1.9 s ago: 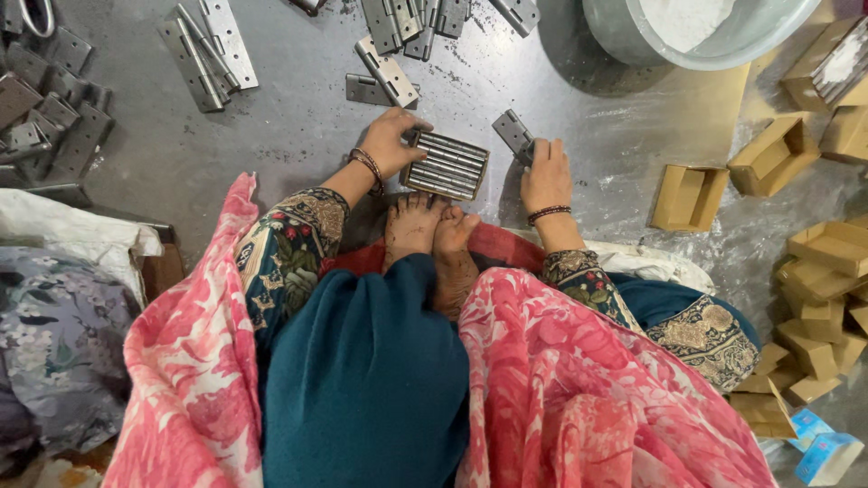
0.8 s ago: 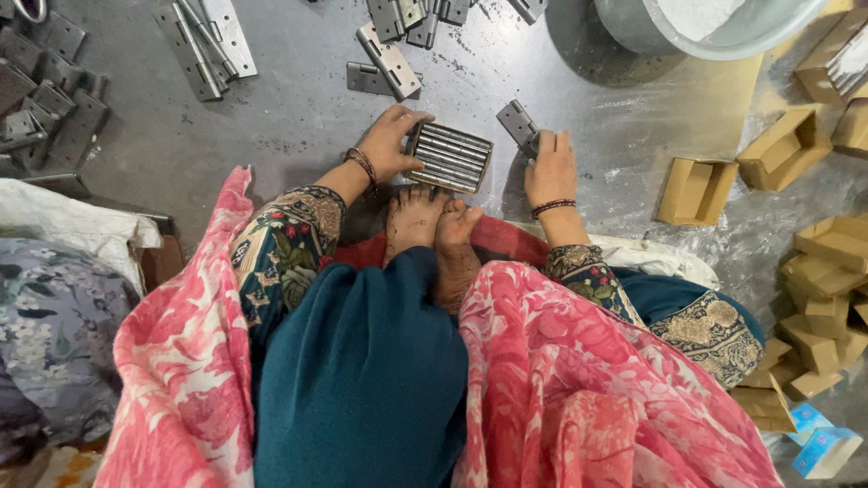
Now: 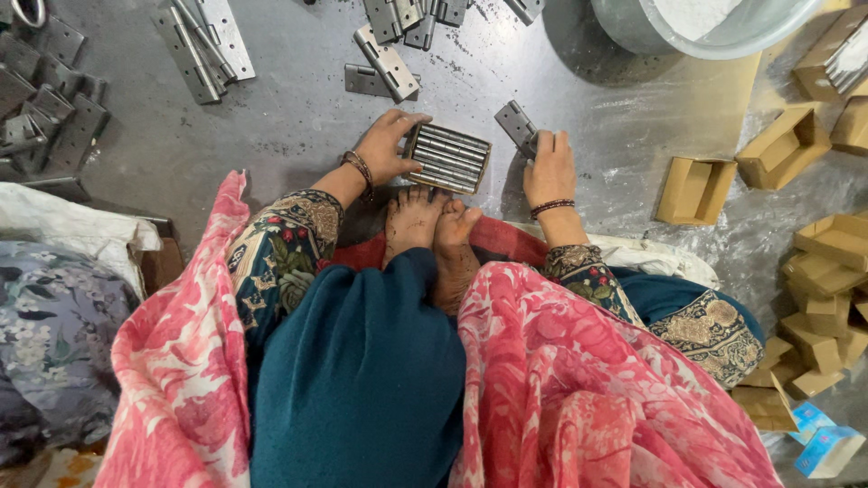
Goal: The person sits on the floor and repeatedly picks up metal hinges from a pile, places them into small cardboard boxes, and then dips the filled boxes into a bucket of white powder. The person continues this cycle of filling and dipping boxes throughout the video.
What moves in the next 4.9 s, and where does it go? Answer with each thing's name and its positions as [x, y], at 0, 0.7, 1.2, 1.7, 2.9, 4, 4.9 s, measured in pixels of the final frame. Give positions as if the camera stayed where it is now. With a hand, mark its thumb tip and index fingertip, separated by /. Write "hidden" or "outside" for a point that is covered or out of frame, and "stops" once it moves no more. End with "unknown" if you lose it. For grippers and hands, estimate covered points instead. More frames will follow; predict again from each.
small cardboard box of hinges: [449, 159] [455, 163] [458, 164] [450, 168] [431, 162] [438, 163] [460, 158]
dark steel hinge: [517, 126] [516, 128] [513, 129] [513, 131] [433, 137] [436, 139] hidden
folded steel hinge: hidden hidden hidden hidden [412, 83] [420, 98] [473, 138]
left hand: [417, 169]/[429, 117] [429, 168]/[447, 135] [444, 160]/[445, 144] [443, 162]/[443, 144] [404, 87]/[396, 76] [410, 107]/[402, 91] [445, 148]/[454, 135]
right hand: [532, 165]/[538, 137] [530, 167]/[538, 137] [528, 166]/[538, 138] [519, 162]/[534, 131] [464, 153]/[458, 140] [455, 142]/[462, 130] [489, 155]/[490, 137]

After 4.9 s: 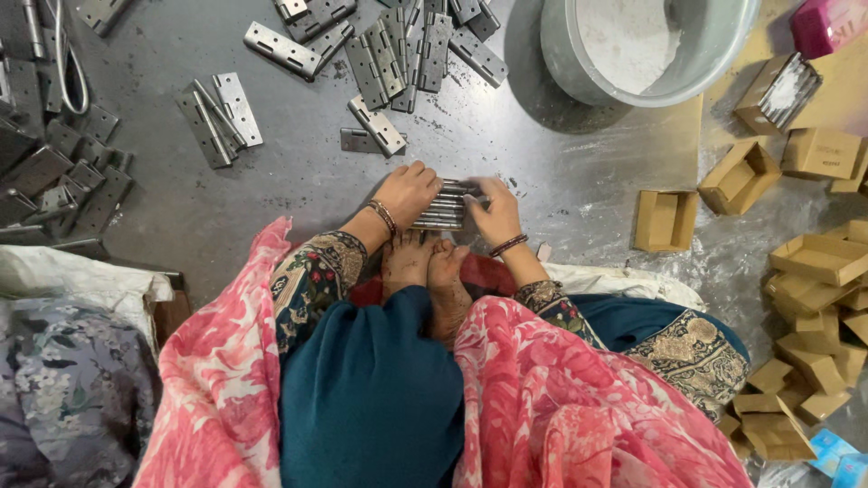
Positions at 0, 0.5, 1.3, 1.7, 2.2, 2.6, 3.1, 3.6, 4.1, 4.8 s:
small cardboard box of hinges: [443, 205] [432, 205] [425, 223] [431, 227] [428, 232] [445, 210] [455, 206] [458, 211] [458, 215] [446, 220]
folded steel hinge: [453, 186] [432, 181] [423, 194] [423, 196] [421, 203] hidden hidden hidden hidden hidden
left hand: [429, 196]/[436, 185] [408, 194]/[408, 182] [400, 204]/[404, 185] [397, 207]/[409, 189] [395, 210]/[408, 191] [413, 211]/[423, 167] [405, 231]/[424, 167] [409, 235]/[425, 176] stops
right hand: [469, 200]/[468, 184] [453, 197]/[458, 178] [448, 206]/[442, 185] [440, 208]/[442, 193] [439, 210]/[440, 193] [507, 159]/[510, 144] outside/[580, 5] [608, 106]/[607, 77] [553, 84]/[547, 65] [622, 61]/[621, 52]

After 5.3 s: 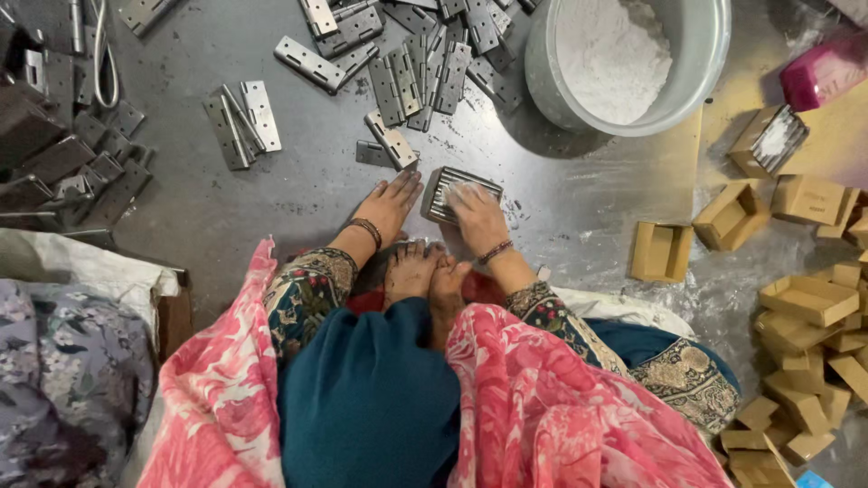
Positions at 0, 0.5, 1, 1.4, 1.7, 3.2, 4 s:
small cardboard box of hinges: [461, 197] [462, 199] [584, 163] [739, 97] stops
small open cardboard box: [660, 252] [660, 252] [660, 252] [658, 232] [665, 229] [425, 233] [419, 207]
shiny steel hinge: [391, 141] [391, 141] [391, 141] [391, 141] [391, 141] [449, 107] [472, 153]
left hand: [402, 236]/[418, 183] [405, 216]/[433, 180] [394, 234]/[420, 174] [391, 234]/[417, 178] [398, 202]/[417, 175] [405, 204]/[414, 180] [403, 237]/[421, 202]
right hand: [461, 209]/[447, 190] [457, 230]/[445, 186] [561, 187]/[546, 174] [644, 213]/[658, 209] [622, 213]/[630, 213] [454, 164]/[443, 138] [473, 174]/[466, 143]

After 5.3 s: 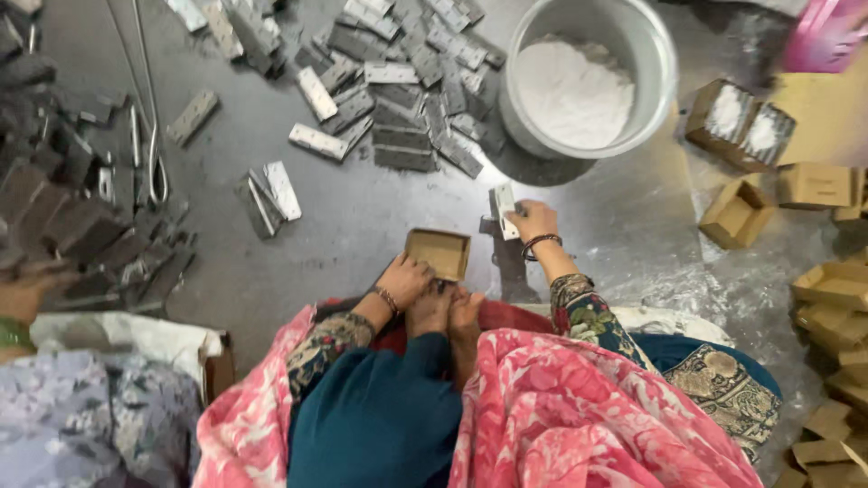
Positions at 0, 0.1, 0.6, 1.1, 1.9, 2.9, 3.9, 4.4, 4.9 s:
shiny steel hinge: [506, 210] [483, 211] [428, 272] [436, 274] hidden hidden hidden hidden hidden
dark steel hinge: [494, 206] [494, 206] [494, 206] [469, 229] [420, 248] [412, 247] hidden hidden hidden
grey steel hinge: [458, 155] [458, 155] [458, 155] [458, 155] [458, 155] hidden [481, 226] [435, 267] hidden
left hand: [422, 282]/[426, 274] [417, 283]/[421, 275] [413, 278]/[419, 264] [416, 280]/[418, 270] [417, 280]/[427, 262] [418, 280]/[427, 260] [422, 280]/[428, 257] [427, 288]/[433, 261] [427, 293]/[434, 266]
right hand: [501, 211]/[513, 206] [486, 220]/[493, 224] [437, 274]/[438, 273] [494, 243]/[502, 224] [447, 263]/[445, 263] [447, 258]/[443, 255] [491, 236]/[497, 231] [459, 271]/[457, 263] [398, 182]/[376, 133]

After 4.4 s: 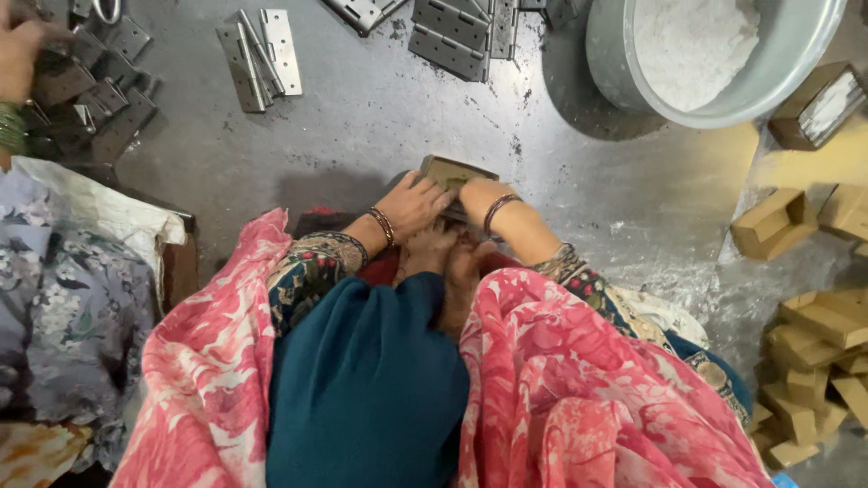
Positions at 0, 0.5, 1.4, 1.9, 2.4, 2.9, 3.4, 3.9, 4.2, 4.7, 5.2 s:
small open cardboard box: [457, 182] [452, 199] [457, 180] [461, 171] [466, 177] [463, 179] [460, 179] [460, 180] [463, 182] [463, 183] [447, 188]
bunch of steel hinges: [450, 38] [448, 37] [537, 131] [541, 124] [544, 117] [551, 118] [541, 112] [544, 129] [550, 125] [544, 115] [525, 159]
folded steel hinge: hidden hidden [506, 166] [506, 166] [511, 157] [511, 148] [469, 180] hidden hidden hidden hidden
grey steel hinge: hidden hidden hidden hidden hidden hidden hidden [512, 119] [512, 119] [510, 107] [495, 137]
left hand: [441, 219]/[453, 191] [437, 224]/[452, 196] [438, 204]/[457, 178] [431, 202]/[447, 180] [458, 199]/[481, 176] [431, 203]/[457, 174] [435, 203]/[458, 171] [435, 201]/[457, 169] [433, 203]/[458, 173] [435, 206]/[457, 168] [423, 189]/[440, 159]
right hand: [478, 207]/[476, 199] [435, 87]/[425, 13] [527, 164]/[535, 160] [461, 193]/[461, 188] [514, 180]/[533, 147] [512, 172]/[522, 162] [518, 143]/[527, 116] [564, 161]/[578, 158] [511, 173]/[517, 159] [503, 138]/[510, 119] [489, 152]/[510, 144]

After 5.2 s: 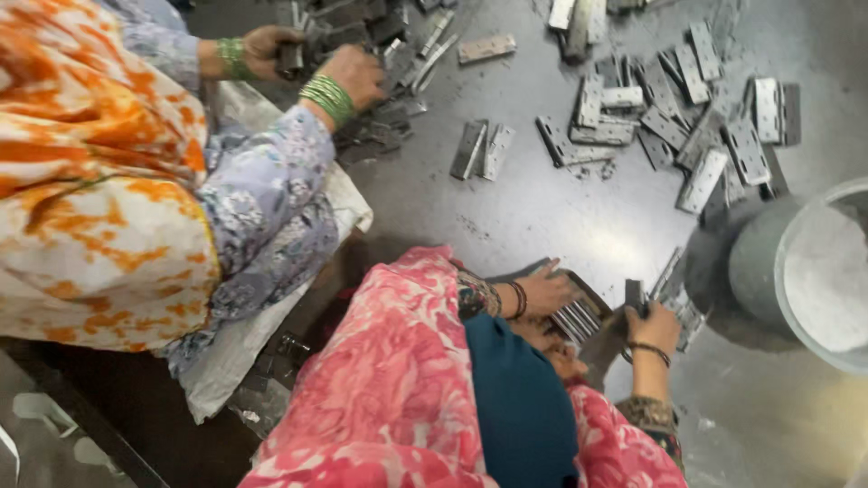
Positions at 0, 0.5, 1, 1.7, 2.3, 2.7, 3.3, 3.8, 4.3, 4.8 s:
small open cardboard box: [575, 312] [575, 314] [575, 327] [579, 314] [591, 324] [590, 321] [591, 321] [593, 326] [598, 324] [600, 324]
bunch of steel hinges: [674, 301] [674, 301] [674, 301] [676, 304] [707, 316] stops
grey steel hinge: [635, 297] [589, 296] hidden hidden hidden hidden hidden hidden hidden hidden
folded steel hinge: hidden hidden hidden [658, 332] [610, 312] [606, 302] [607, 301] [610, 307] [644, 324] [630, 332]
left hand: [555, 302]/[582, 288] [551, 316]/[582, 297] [551, 325]/[588, 302] [553, 311]/[598, 295] [565, 319]/[590, 306] [560, 324]/[589, 310] [564, 321]/[594, 308] [565, 322]/[596, 308] [574, 332]/[607, 315] [590, 299]/[612, 297]
right hand: [625, 304]/[646, 308] [600, 317]/[599, 314] [616, 342]/[630, 329] [638, 347]/[667, 338] [624, 335]/[629, 331] [619, 330]/[621, 322] [622, 326]/[623, 322] [625, 331]/[628, 326] [657, 344]/[664, 342] [641, 349]/[646, 346]

